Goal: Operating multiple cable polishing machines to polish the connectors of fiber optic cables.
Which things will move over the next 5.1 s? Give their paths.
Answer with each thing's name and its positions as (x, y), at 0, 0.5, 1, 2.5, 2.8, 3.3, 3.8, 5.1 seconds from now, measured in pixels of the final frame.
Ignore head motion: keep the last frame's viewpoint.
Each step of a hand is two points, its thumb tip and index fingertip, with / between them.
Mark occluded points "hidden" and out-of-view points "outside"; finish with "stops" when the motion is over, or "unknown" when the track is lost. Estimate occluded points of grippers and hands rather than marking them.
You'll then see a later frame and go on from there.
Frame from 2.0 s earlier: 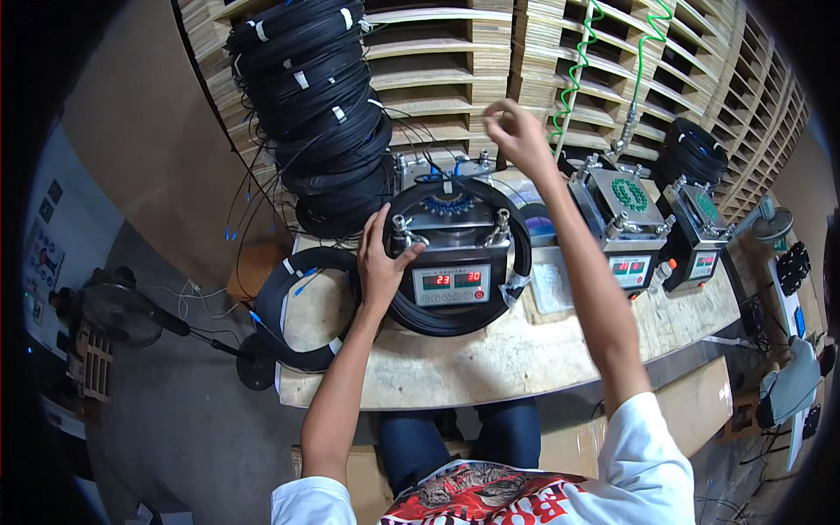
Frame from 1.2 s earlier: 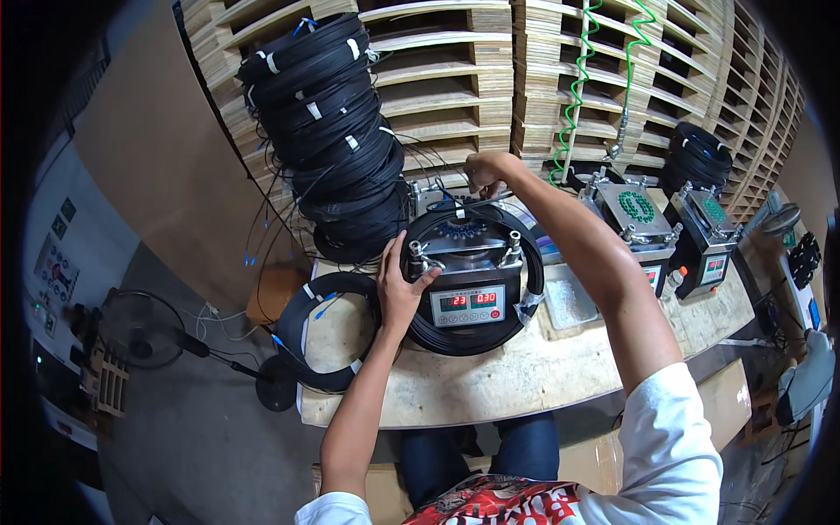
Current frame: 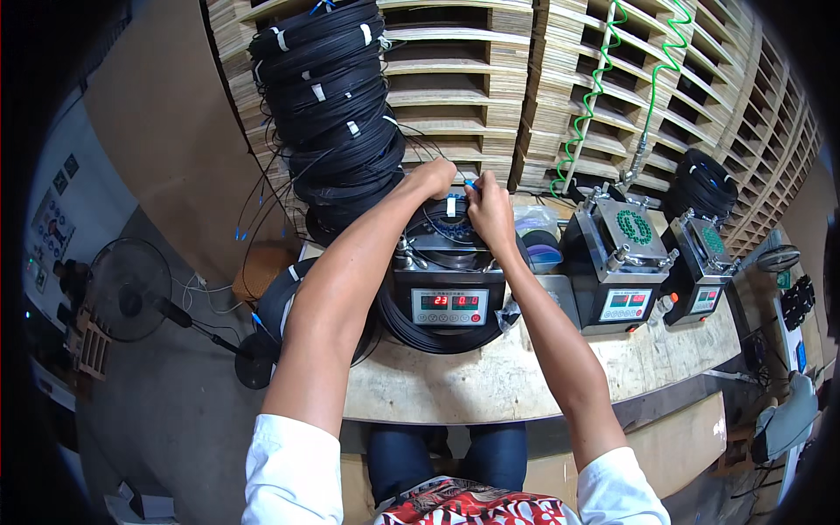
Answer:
black fiber cable coil with blue connectors: (446, 276) (445, 278) (442, 285) (446, 280) (447, 283) (449, 313) (444, 416) (442, 410)
left hand: (435, 190)/(437, 183) (431, 179)/(426, 187) (409, 240)/(408, 233) (385, 290)/(372, 263) (386, 285)/(371, 261) (372, 318)/(357, 279) (385, 410)/(374, 380) (406, 215)/(406, 213)
right hand: (469, 187)/(479, 185) (478, 187)/(484, 193) (487, 246)/(495, 250) (509, 281)/(522, 244) (511, 281)/(524, 244) (533, 302)/(545, 258) (504, 404)/(511, 373) (483, 216)/(486, 219)

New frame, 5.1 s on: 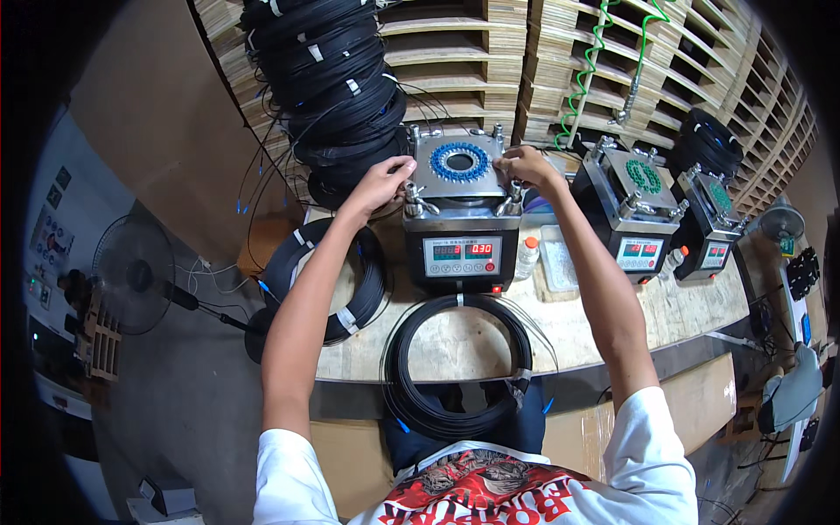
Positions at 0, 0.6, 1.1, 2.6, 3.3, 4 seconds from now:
square metal polishing plate with blue ring: (459, 163) (429, 135) (413, 121) (426, 119) (410, 119) (404, 122)
metal spray gun on green hose: (621, 118) (621, 118) (621, 118) (626, 127) (559, 121) (529, 141)
left hand: (415, 164)/(414, 163) (411, 160)/(406, 155) (401, 149)/(391, 157) (386, 168)/(377, 145) (399, 158)/(389, 144) (400, 153)/(390, 138)
right hand: (492, 164)/(495, 167) (456, 98)/(452, 110) (482, 117)/(474, 116) (622, 115)/(635, 107) (554, 105)/(549, 96) (524, 126)/(517, 122)

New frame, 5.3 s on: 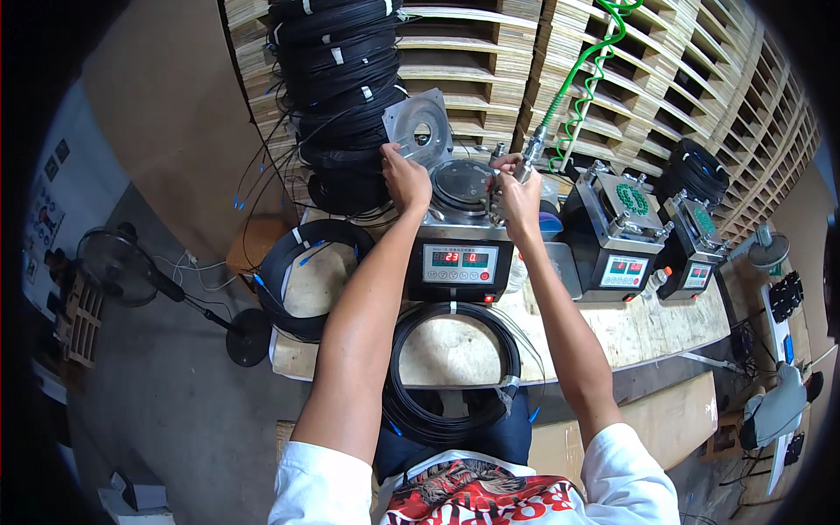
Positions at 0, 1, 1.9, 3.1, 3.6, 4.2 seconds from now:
metal spray gun on green hose: (505, 185) (460, 171) (453, 167) (525, 187) (518, 211) (544, 206)
left hand: (404, 161)/(395, 147) (395, 167)/(384, 156) (399, 171)/(391, 159) (406, 167)/(400, 154) (400, 166)/(401, 153) (470, 200)/(484, 175)
right hand: (500, 174)/(496, 168) (463, 154)/(461, 146) (458, 145)/(458, 137) (519, 173)/(516, 160) (514, 195)/(513, 179) (545, 194)/(544, 180)

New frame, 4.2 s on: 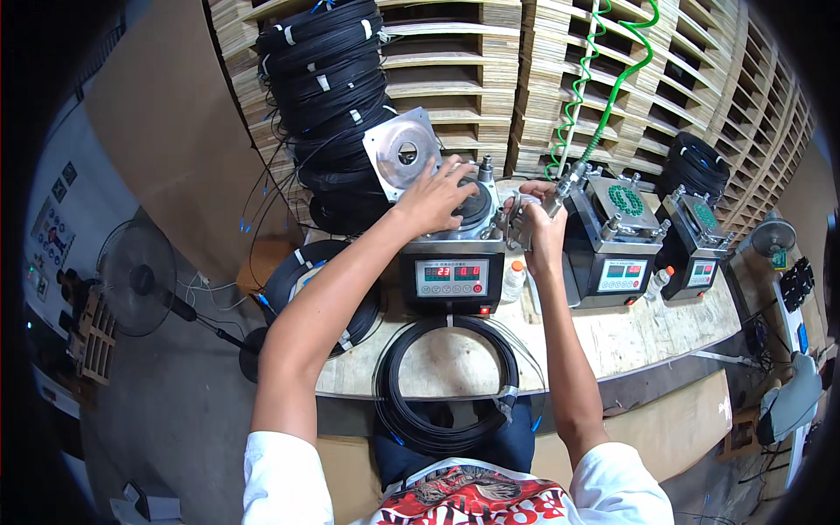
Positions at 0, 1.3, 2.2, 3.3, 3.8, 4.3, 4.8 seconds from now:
metal spray gun on green hose: (528, 215) (492, 201) (542, 193) (610, 177) (628, 151) (613, 160) (613, 160)
left hand: (458, 214)/(469, 189) (426, 194)/(429, 161) (456, 220)/(462, 205) (459, 194)/(452, 193) (454, 184)/(448, 184) (403, 162)/(396, 152) (395, 169)/(384, 164)
right hand: (528, 203)/(526, 189) (487, 186)/(483, 178) (544, 176)/(544, 165) (594, 167)/(596, 172) (622, 141)/(629, 131) (595, 223)/(583, 211) (505, 292)/(520, 269)

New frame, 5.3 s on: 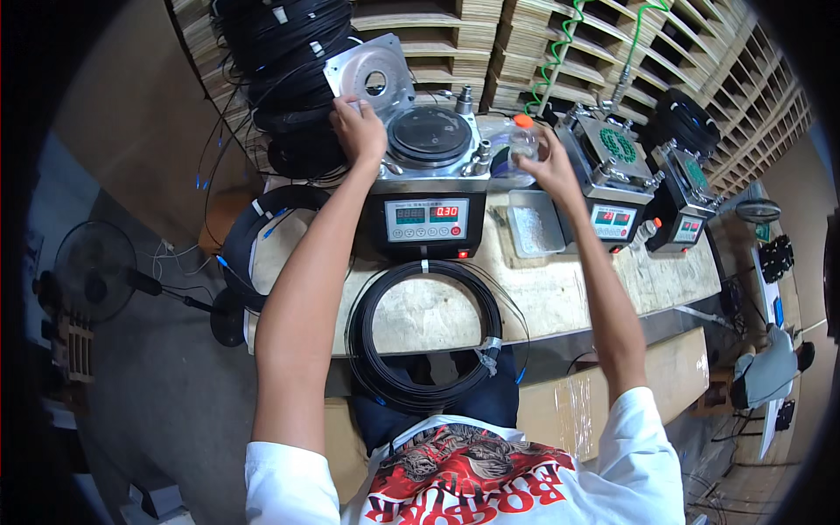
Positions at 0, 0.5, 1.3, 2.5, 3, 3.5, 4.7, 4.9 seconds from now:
square metal polishing plate with blue ring: (373, 83) (372, 81) (369, 83) (369, 83) (368, 83) (370, 82) (381, 90) (411, 85)
small clear bottle with orange cap: (522, 144) (458, 126) (445, 103) (423, 127) (507, 145) (498, 219) stops
left hand: (362, 102)/(350, 99) (367, 102)/(358, 99) (368, 105)/(359, 99) (367, 101)/(358, 99) (365, 102)/(355, 98) (361, 101)/(346, 96) (377, 117)/(371, 120) (401, 108)/(384, 107)
right hand: (510, 162)/(519, 138) (489, 130)/(461, 108) (467, 90)/(457, 89) (443, 109)/(428, 112) (499, 155)/(512, 136) (491, 230)/(504, 206) (347, 51)/(370, 60) (415, 58)/(427, 49)

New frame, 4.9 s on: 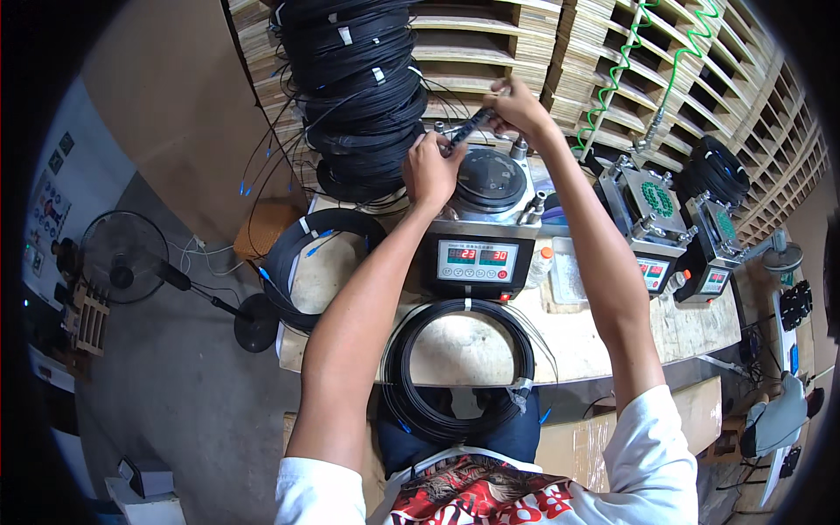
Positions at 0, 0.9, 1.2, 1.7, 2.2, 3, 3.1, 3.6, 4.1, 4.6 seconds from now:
square metal polishing plate with blue ring: (470, 126) (481, 157) (478, 166) stops
left hand: (458, 148)/(442, 144) (441, 162)/(429, 145) (438, 167)/(430, 153) (435, 202)/(412, 165) (456, 192)/(423, 140) (452, 131)/(451, 126) (448, 134)/(445, 121) (391, 262)/(397, 266) (403, 317)/(403, 310) (408, 340)/(420, 337)
right hand: (477, 100)/(487, 92) (520, 175)/(524, 152) (518, 182)/(521, 163) (535, 210)/(539, 180) (519, 195)/(533, 168) (501, 138)/(500, 131) (507, 141)/(507, 132) (544, 274)/(537, 270) (526, 324)/(526, 306) (549, 358)/(537, 359)

